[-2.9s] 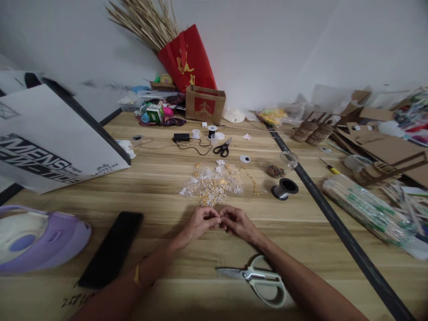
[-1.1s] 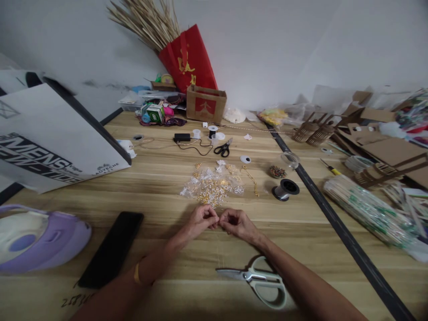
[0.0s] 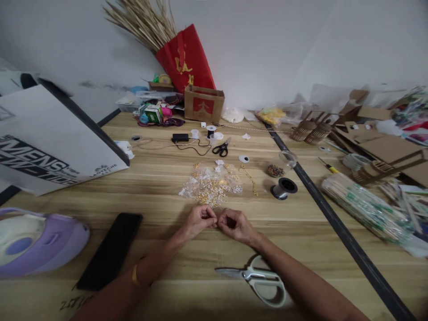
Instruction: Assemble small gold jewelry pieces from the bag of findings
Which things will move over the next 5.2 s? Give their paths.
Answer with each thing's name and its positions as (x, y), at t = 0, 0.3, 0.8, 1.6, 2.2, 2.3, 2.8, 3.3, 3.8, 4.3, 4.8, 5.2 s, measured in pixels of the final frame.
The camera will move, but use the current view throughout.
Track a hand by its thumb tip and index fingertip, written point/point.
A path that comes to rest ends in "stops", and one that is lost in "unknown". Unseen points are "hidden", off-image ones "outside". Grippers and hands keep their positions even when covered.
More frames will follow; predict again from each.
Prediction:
left hand: (220, 221)/(214, 220) (219, 219)/(216, 220) (216, 219)/(218, 226) (217, 220)/(219, 227) (219, 217)/(217, 221) (219, 217)/(216, 219) (221, 216)/(215, 216) (219, 213)/(213, 214) (220, 214)/(214, 215) (220, 214)/(214, 216) (220, 219)/(216, 219) (221, 226)/(216, 222)
right hand: (218, 225)/(220, 227) (219, 220)/(219, 218) (220, 218)/(217, 218) (220, 219)/(219, 221) (222, 212)/(223, 217) (222, 212)/(223, 216) (222, 212)/(223, 218) (222, 213)/(220, 217) (222, 215)/(219, 219) (221, 219)/(219, 222) stops

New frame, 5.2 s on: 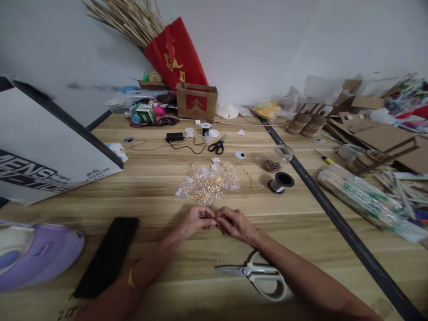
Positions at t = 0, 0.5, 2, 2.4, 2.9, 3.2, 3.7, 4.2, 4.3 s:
thin gold beaded strand: (215, 222) (216, 223) (228, 214) (232, 214) (216, 216) stops
left hand: (219, 225)/(214, 221) (219, 223)/(213, 223) (214, 213)/(209, 215) (216, 216)/(209, 216) (216, 219)/(211, 219) (215, 218)/(211, 219) stops
right hand: (218, 220)/(216, 222) (218, 220)/(216, 222) (253, 215)/(251, 217) (262, 212)/(261, 216) (226, 216)/(218, 210) (214, 216)/(212, 216) (213, 216)/(213, 216) stops

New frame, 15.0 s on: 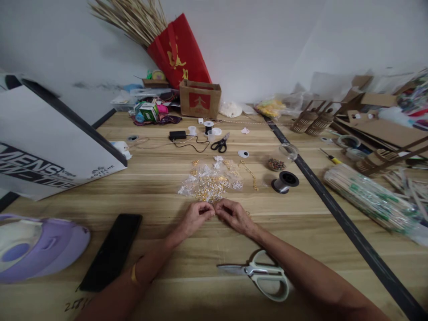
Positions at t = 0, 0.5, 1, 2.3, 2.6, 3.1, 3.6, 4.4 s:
right hand: (217, 212)/(217, 215) (218, 211)/(219, 215) (218, 210)/(219, 214) (218, 210)/(219, 211) (218, 209)/(221, 211) (220, 205)/(224, 209) (221, 204)/(223, 207) (220, 209)/(222, 211)

